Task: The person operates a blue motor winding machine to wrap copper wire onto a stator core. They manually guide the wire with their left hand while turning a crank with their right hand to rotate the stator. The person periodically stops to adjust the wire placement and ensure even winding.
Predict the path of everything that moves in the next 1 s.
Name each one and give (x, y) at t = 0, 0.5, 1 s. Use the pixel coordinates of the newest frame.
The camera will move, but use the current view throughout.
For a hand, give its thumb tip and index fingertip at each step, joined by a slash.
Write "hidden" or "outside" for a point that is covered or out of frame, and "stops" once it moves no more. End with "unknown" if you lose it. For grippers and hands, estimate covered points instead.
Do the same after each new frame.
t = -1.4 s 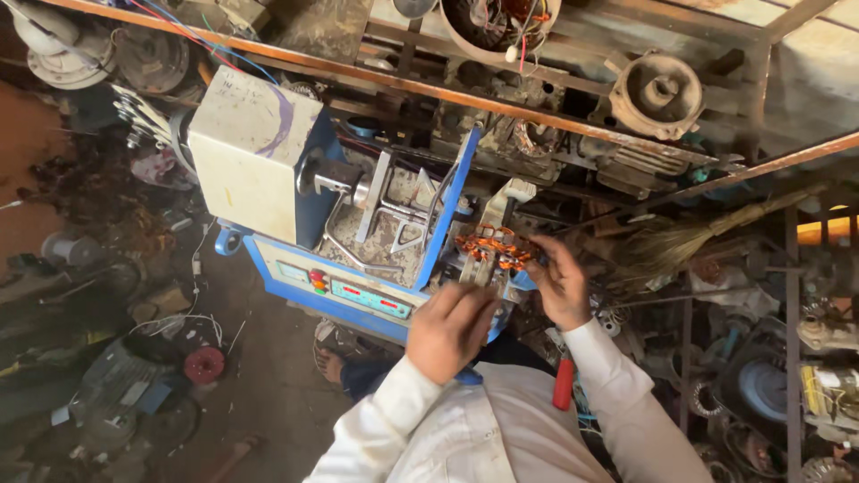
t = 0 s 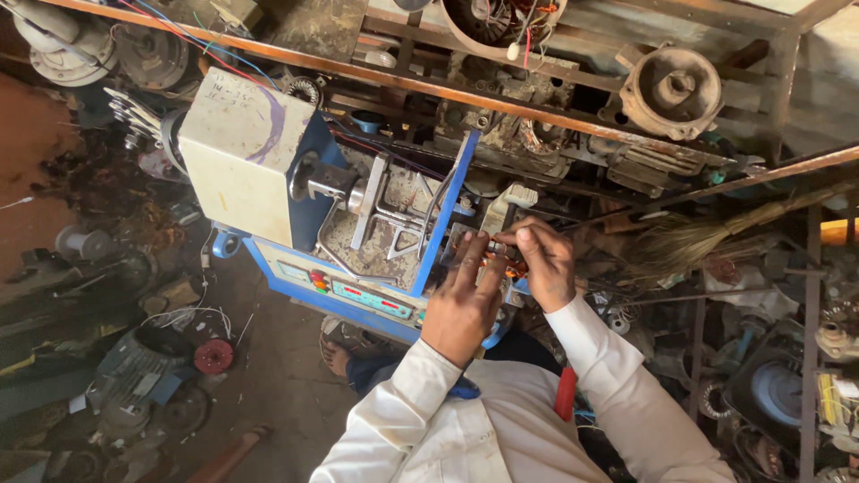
left hand: (499, 283)/(501, 251) (497, 296)/(491, 262) (485, 387)/(430, 317)
right hand: (522, 229)/(505, 239) (506, 258)/(506, 231) (501, 260)/(512, 230)

